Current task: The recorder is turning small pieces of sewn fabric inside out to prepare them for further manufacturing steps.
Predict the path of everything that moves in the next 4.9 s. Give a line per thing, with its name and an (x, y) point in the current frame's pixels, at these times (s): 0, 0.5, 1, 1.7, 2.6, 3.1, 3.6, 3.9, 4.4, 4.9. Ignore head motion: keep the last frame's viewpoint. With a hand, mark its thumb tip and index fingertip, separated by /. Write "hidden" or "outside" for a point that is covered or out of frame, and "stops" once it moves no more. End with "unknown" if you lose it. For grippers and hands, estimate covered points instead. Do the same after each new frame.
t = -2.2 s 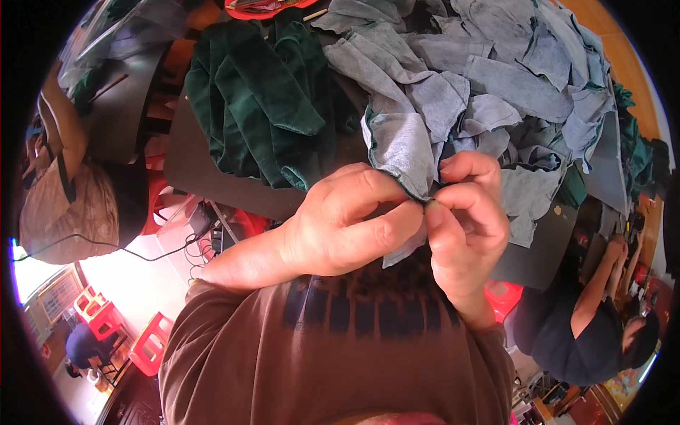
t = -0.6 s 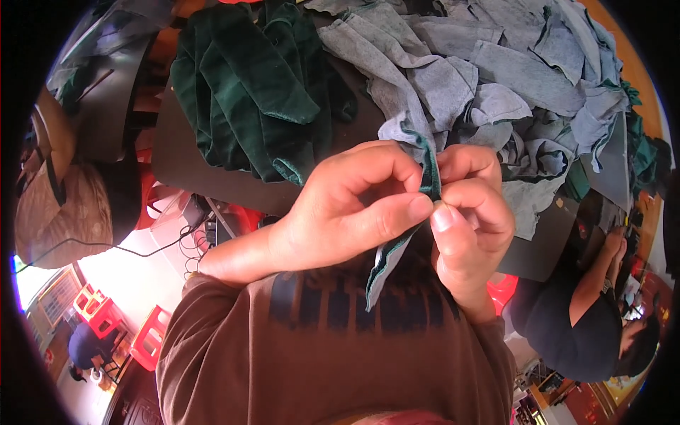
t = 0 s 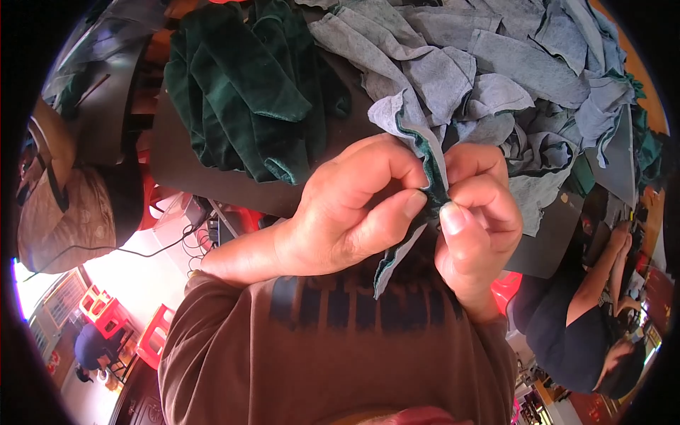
green and grey sewn fabric strip: (433, 191) (406, 168) (398, 164) (412, 183) (405, 200) (422, 187) (424, 171) (404, 159) (399, 161) (389, 171)
left hand: (415, 204)/(414, 187) (402, 211)/(412, 196) (388, 213)/(403, 193) (399, 214)/(399, 199) (385, 207)/(384, 202) (391, 228)/(386, 210) (391, 197)/(390, 189) (393, 217)/(394, 209) (375, 213)/(386, 212) (367, 214)/(393, 211)
right hand: (439, 213)/(445, 207) (420, 202)/(437, 193) (434, 191)/(437, 190) (421, 212)/(427, 203) (416, 217)/(421, 219) (421, 218)/(427, 216) (421, 210)/(429, 208) (412, 204)/(422, 202) (405, 199)/(420, 195) (411, 201)/(417, 203)

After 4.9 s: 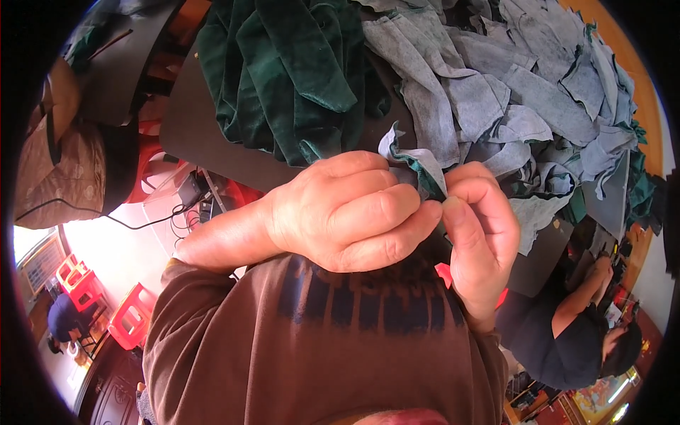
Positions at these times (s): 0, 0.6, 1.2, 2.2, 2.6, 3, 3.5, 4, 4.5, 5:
green and grey sewn fabric strip: (427, 175) (416, 145) (406, 134) (436, 131) (452, 169) (460, 171) (468, 176) (454, 174) (451, 184) (434, 212)
left hand: (397, 213)/(431, 213) (381, 195)/(406, 179) (387, 198)/(394, 185) (406, 237)/(448, 151) (384, 226)/(443, 146) (342, 204)/(453, 161) (383, 252)/(454, 185) (389, 234)/(462, 197) (372, 217)/(438, 225) (404, 196)/(398, 229)
right hand: (445, 206)/(448, 208) (432, 178)/(445, 179) (431, 170)/(444, 170) (464, 186)/(463, 169) (413, 207)/(428, 199) (401, 222)/(418, 213) (474, 192)/(424, 159) (460, 203)/(403, 142) (432, 191)/(383, 169) (422, 240)/(404, 155)

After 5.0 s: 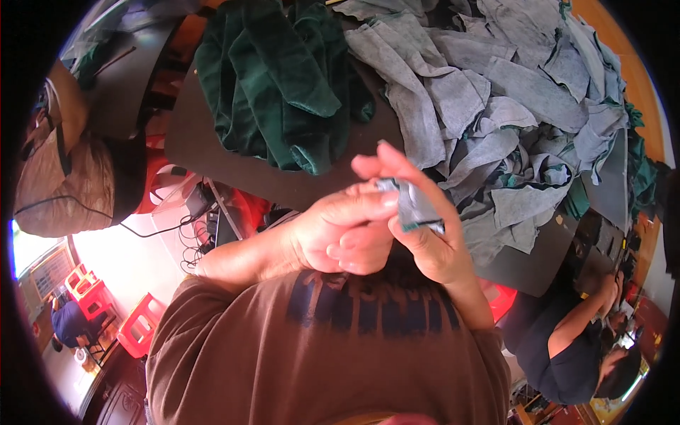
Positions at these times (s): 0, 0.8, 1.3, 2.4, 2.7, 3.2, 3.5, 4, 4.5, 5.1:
green and grey sewn fabric strip: (414, 206) (404, 220) (395, 232) (430, 220) (443, 214) (449, 212) (452, 213) (457, 225) (456, 233) (457, 188)
left hand: (385, 193)/(379, 224) (392, 219)/(393, 225) (383, 261)/(392, 244) (419, 235)/(435, 208) (425, 221)/(444, 201) (420, 191)/(455, 183) (425, 198)/(451, 185) (422, 231)/(451, 205) (438, 216)/(459, 199) (434, 200)/(438, 182)
right hand: (402, 234)/(385, 154) (419, 238)/(400, 176) (409, 240)/(414, 213) (431, 235)/(457, 217) (440, 232)/(472, 219) (443, 228)/(477, 204) (444, 226)/(467, 207) (461, 222)/(480, 213) (465, 232)/(475, 214) (445, 206)/(459, 205)

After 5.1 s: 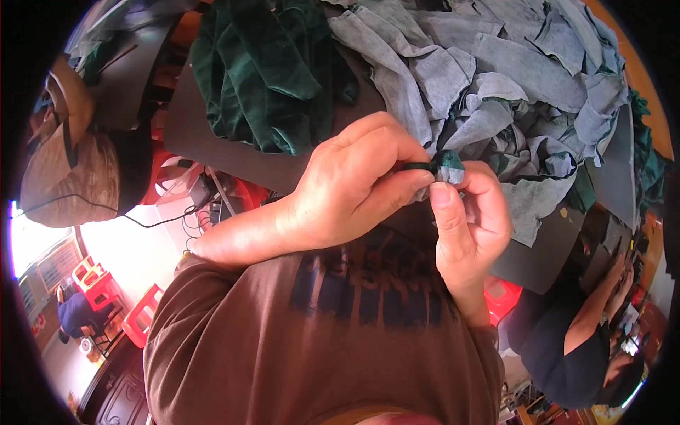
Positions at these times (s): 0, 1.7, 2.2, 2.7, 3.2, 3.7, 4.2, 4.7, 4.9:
green and grey sewn fabric strip: (443, 169) (420, 170) (427, 183) (445, 210) (457, 180) (421, 162) (422, 185) (438, 157) (443, 157)
left hand: (418, 182)/(419, 161) (404, 177)/(410, 145) (367, 146)/(378, 121) (390, 204)/(412, 194) (399, 203)/(412, 177) (390, 203)/(406, 186) (381, 201)/(397, 186) (375, 193)/(416, 170) (374, 198)/(426, 168)
right hand: (430, 188)/(446, 188) (434, 209)/(443, 152) (475, 189)/(458, 160) (484, 188)/(458, 175) (471, 188)/(450, 163) (409, 201)/(424, 186) (443, 197)/(434, 189) (437, 179)/(445, 174) (445, 181)/(453, 171)

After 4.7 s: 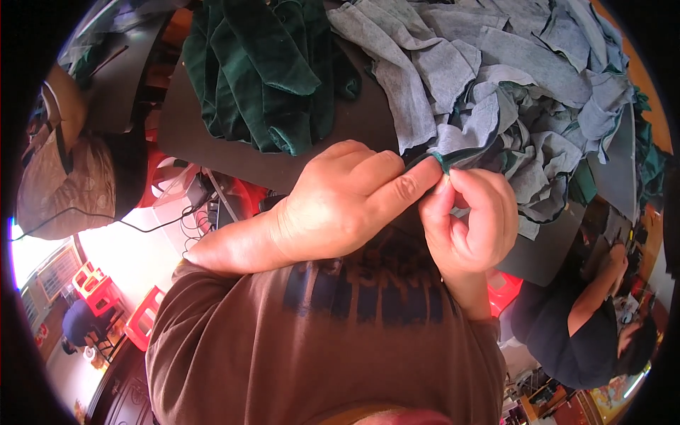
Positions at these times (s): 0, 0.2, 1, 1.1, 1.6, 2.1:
green and grey sewn fabric strip: (446, 154) (451, 154) (435, 167) (440, 151) (455, 149) (435, 175)
left hand: (381, 191)/(424, 167) (380, 196)/(433, 165) (400, 251)/(445, 180) (399, 238)/(443, 168) (410, 219)/(452, 173) (394, 257)/(441, 179)
right hand: (445, 176)/(454, 171) (453, 178)/(462, 168) (479, 159)/(390, 144) (472, 158)/(382, 143) (523, 184)/(386, 117) (460, 158)/(382, 121)

